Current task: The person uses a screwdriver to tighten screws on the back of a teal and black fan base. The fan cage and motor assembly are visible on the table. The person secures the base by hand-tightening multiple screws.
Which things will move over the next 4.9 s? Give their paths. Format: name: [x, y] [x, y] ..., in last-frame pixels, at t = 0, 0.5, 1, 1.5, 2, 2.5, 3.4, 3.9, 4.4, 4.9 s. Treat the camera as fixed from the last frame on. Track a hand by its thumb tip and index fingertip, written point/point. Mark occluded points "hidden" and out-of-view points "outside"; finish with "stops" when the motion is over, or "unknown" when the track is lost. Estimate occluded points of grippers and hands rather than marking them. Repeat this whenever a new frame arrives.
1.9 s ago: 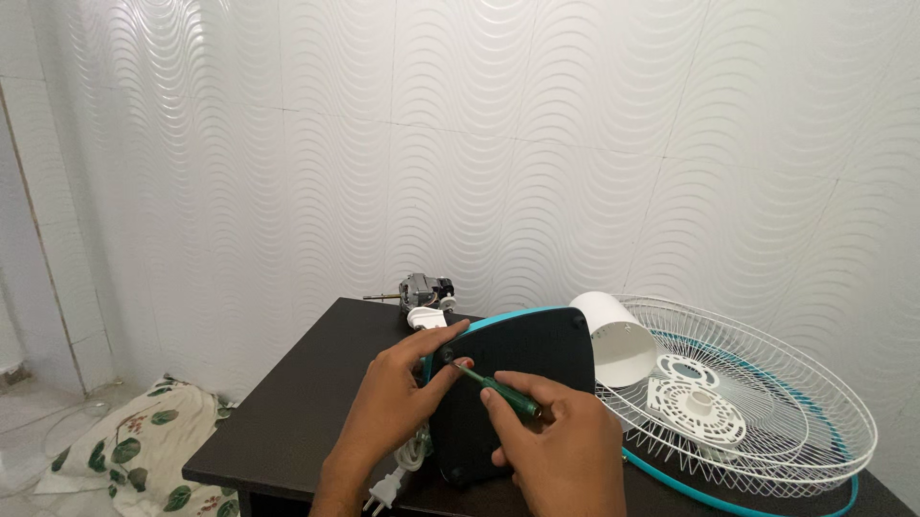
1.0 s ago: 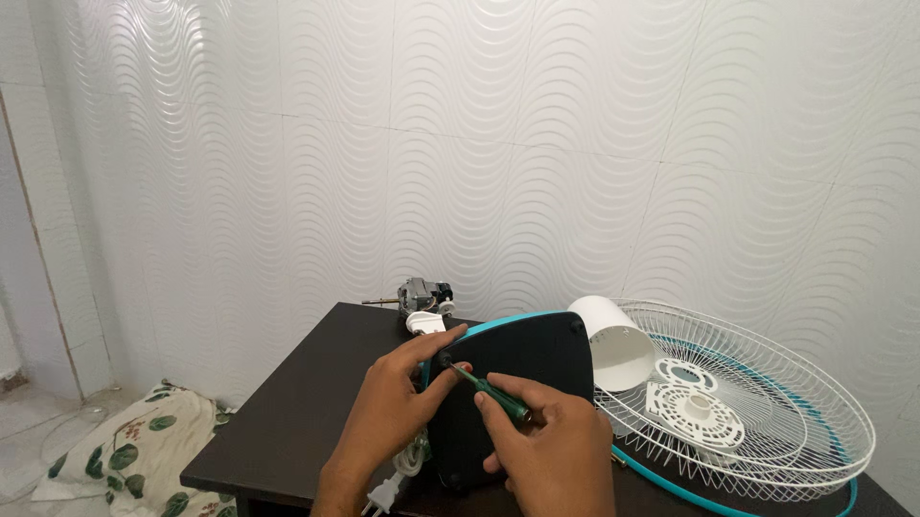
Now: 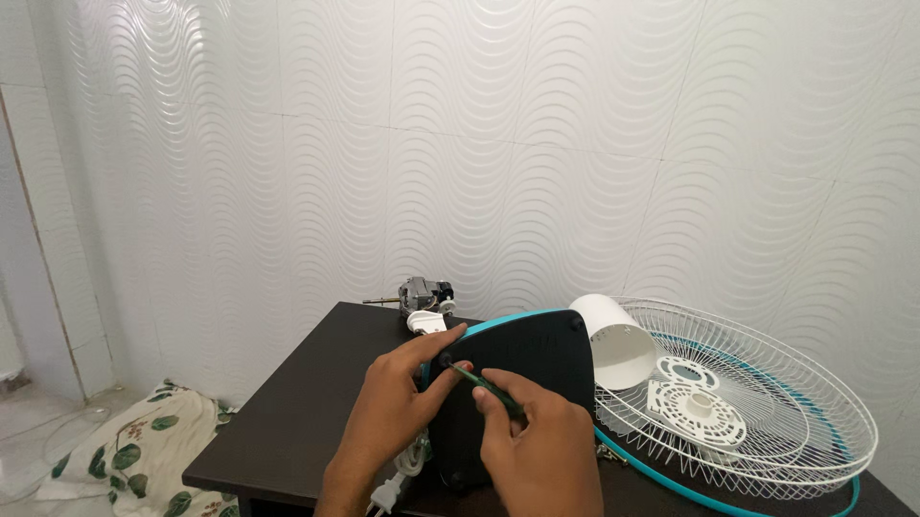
right hand: [475, 388]/[489, 373] [476, 378]/[488, 384] [476, 365]/[490, 385] [487, 359]/[489, 413] [475, 387]/[492, 380] [472, 396]/[488, 379] [476, 397]/[483, 372] [470, 394]/[468, 365] [468, 384]/[471, 375] [478, 382]/[482, 388]

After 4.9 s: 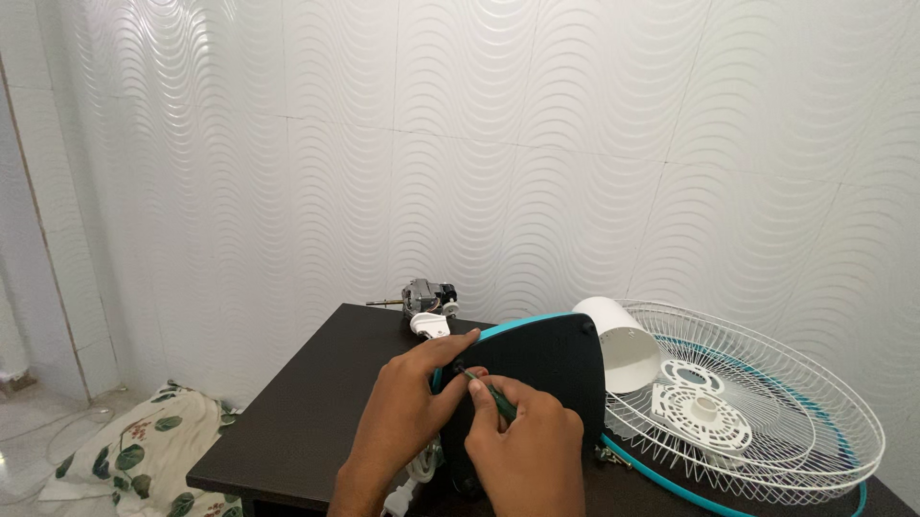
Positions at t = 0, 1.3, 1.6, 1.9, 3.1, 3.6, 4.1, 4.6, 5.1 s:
right hand: [477, 385]/[481, 391] [481, 388]/[485, 367] [479, 388]/[488, 369] [473, 385]/[482, 363] [476, 383]/[486, 374] [482, 382]/[481, 389] [485, 385]/[488, 398] [484, 385]/[489, 384] [481, 381]/[487, 375]

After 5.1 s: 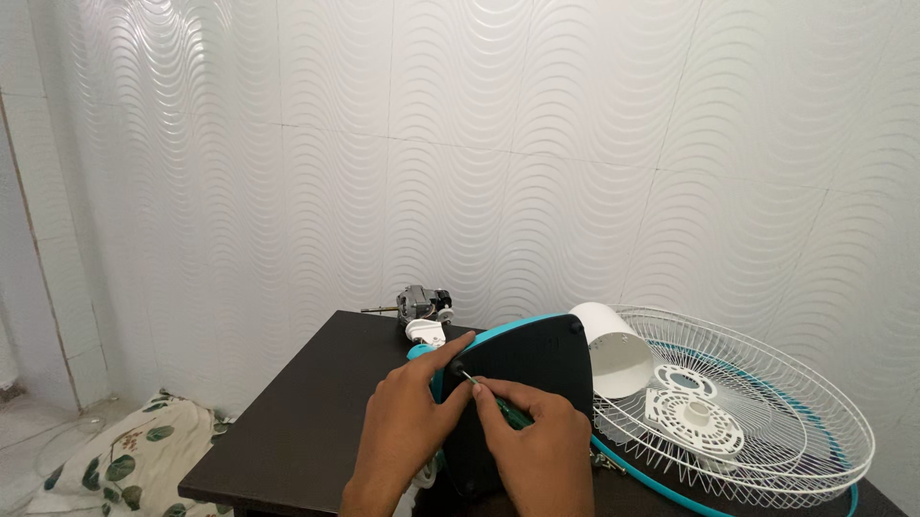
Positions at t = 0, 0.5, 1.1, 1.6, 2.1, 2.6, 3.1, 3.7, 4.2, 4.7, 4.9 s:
left hand: [474, 387]/[469, 339] [471, 387]/[467, 343] [477, 389]/[469, 334] [476, 382]/[465, 345] [467, 370]/[468, 334] [455, 361]/[434, 339] [447, 361]/[434, 353] [451, 360]/[430, 353] [450, 359]/[433, 361] [441, 350]/[433, 346] [445, 347]/[438, 346]
right hand: [475, 387]/[481, 380] [474, 393]/[479, 379] [470, 386]/[478, 395] [473, 379]/[474, 414] [482, 383]/[483, 413] [482, 380]/[490, 413] [482, 387]/[485, 416] [475, 388]/[476, 416] stops

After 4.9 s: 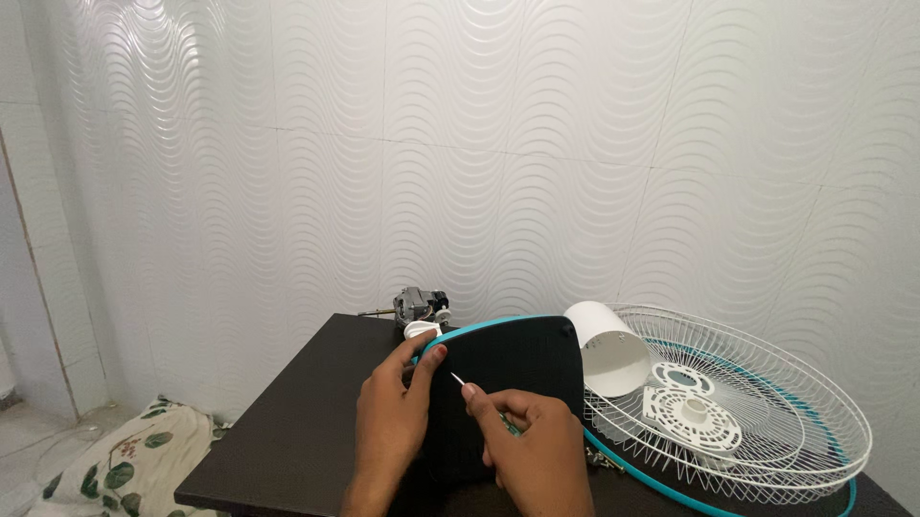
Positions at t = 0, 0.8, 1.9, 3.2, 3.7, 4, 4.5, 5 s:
green-handled screwdriver: [489, 408] [508, 393] [650, 410] [618, 452] [610, 450] [602, 444] [631, 438] [582, 429]
left hand: [441, 347]/[435, 346] [444, 353]/[439, 352] [448, 352]/[444, 343] [463, 367]/[435, 341] [460, 367]/[435, 342] [459, 367]/[434, 342] [467, 391]/[418, 352] [452, 430]/[418, 386]
right hand: [468, 390]/[469, 421] [486, 373]/[487, 404] [623, 398]/[634, 428] [594, 474]/[607, 469] [583, 462]/[597, 456] [584, 452]/[596, 473] [611, 435]/[622, 461] [555, 417]/[552, 437]

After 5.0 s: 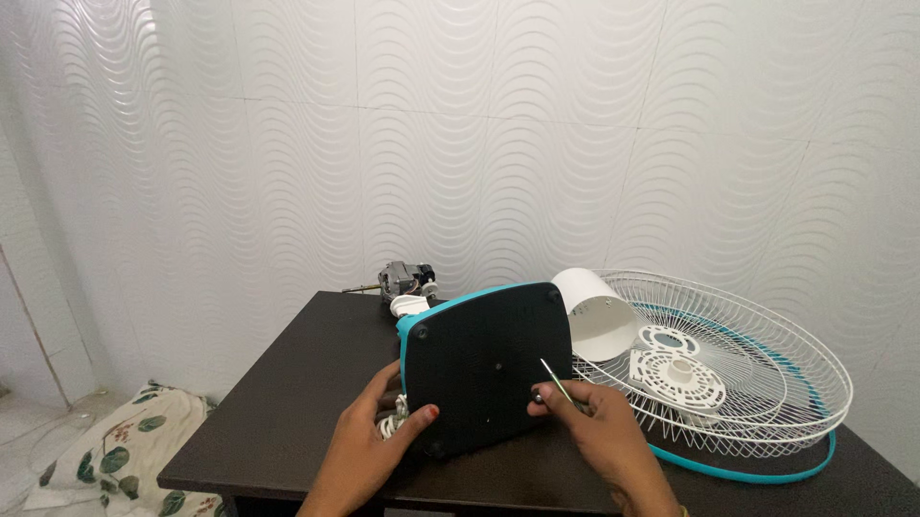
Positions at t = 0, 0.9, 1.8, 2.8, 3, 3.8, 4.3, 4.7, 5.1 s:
green-handled screwdriver: [568, 398] [560, 414] [536, 413] [501, 417] [506, 416] [510, 411] [503, 415] [480, 411] [438, 326]
small black rubber foot: [536, 396] [530, 411] [503, 415] [475, 424] [480, 418] [470, 402] [461, 402] [429, 395] [369, 388]
left hand: [438, 404]/[405, 363] [443, 362]/[406, 307] [482, 423]/[469, 395] [468, 430]/[473, 409] [481, 433]/[480, 411] [470, 419]/[465, 414] [457, 412]/[448, 390] [421, 407]/[419, 387] [360, 396]/[359, 384]
right hand: [541, 387]/[539, 406] [538, 403]/[533, 424] [516, 399]/[501, 418] [484, 411]/[472, 430] [491, 409]/[479, 429] [476, 404]/[477, 395] [475, 412]/[468, 393] [459, 413]/[444, 371] [433, 390]/[400, 303]

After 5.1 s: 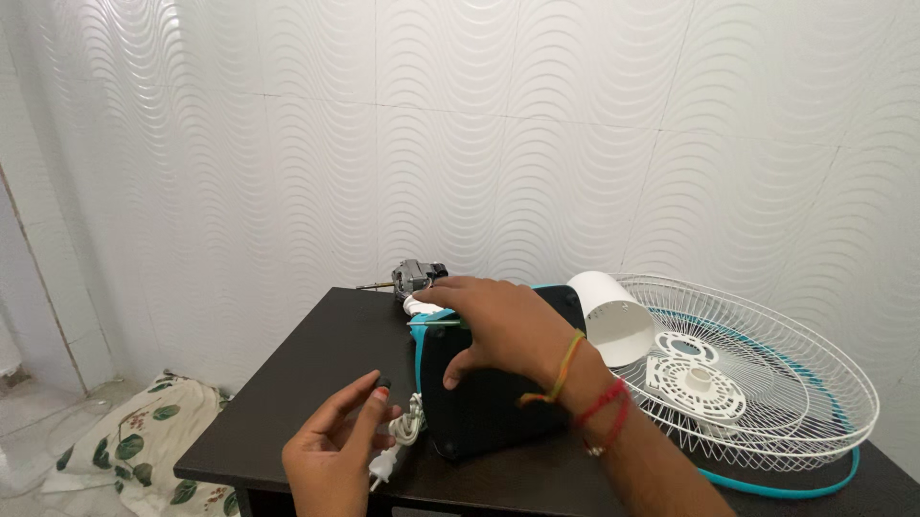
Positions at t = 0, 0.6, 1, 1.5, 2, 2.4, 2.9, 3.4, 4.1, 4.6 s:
green-handled screwdriver: [454, 323] [457, 296] [461, 274] [510, 266] [559, 305] [566, 378] [573, 425] [593, 408] [460, 353] [441, 350]
teal and black fan base: [503, 371] [494, 374] [483, 372] [466, 367] [468, 367] [465, 376] [468, 388] stops
small black rubber foot: [384, 383] [361, 381] [296, 388] [342, 389] [353, 395] [351, 380] [372, 367] [379, 323] [399, 332] [409, 338]
left hand: [375, 392]/[374, 379] [355, 392]/[351, 381] [300, 400]/[287, 393] [340, 402]/[331, 389] [348, 405]/[344, 391] [348, 393]/[344, 378] [367, 380]/[365, 369] [373, 336]/[368, 319] [399, 339]/[392, 334] [399, 337]/[400, 330]
right hand: [449, 387]/[417, 299] [439, 361]/[435, 301] [433, 319]/[447, 287] [476, 272]/[506, 296] [541, 289]/[572, 329] [560, 358]/[566, 390] [549, 409]/[545, 442] [562, 397]/[576, 414] [428, 352]/[437, 340] [416, 342]/[411, 333]

